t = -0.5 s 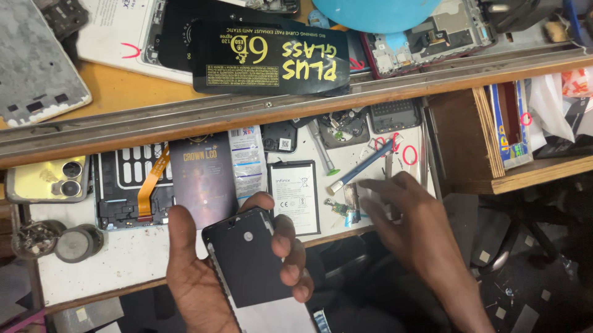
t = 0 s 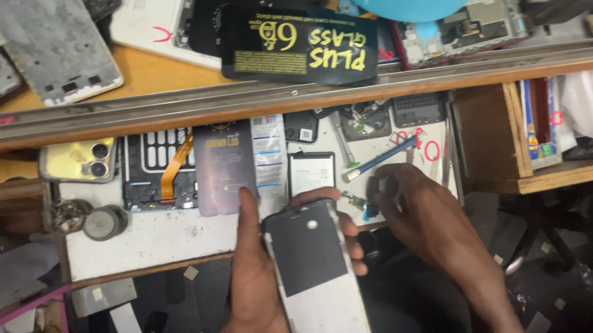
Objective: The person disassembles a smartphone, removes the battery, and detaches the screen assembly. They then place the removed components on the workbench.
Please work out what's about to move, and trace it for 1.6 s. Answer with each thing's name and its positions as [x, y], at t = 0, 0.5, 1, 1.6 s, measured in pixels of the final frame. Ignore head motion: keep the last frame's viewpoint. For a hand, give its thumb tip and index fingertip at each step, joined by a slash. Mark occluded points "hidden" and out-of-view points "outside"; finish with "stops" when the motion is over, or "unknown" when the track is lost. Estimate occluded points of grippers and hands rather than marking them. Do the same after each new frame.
black and silver phone screen assembly: [313, 270] [350, 283] [388, 288] [409, 293]
left hand: [238, 198]/[334, 201] [276, 202]/[381, 208] [329, 210]/[413, 201] [370, 244]/[436, 220]
right hand: [381, 199]/[385, 177] [394, 209]/[390, 185] [492, 238]/[499, 223] [426, 269]/[428, 264]

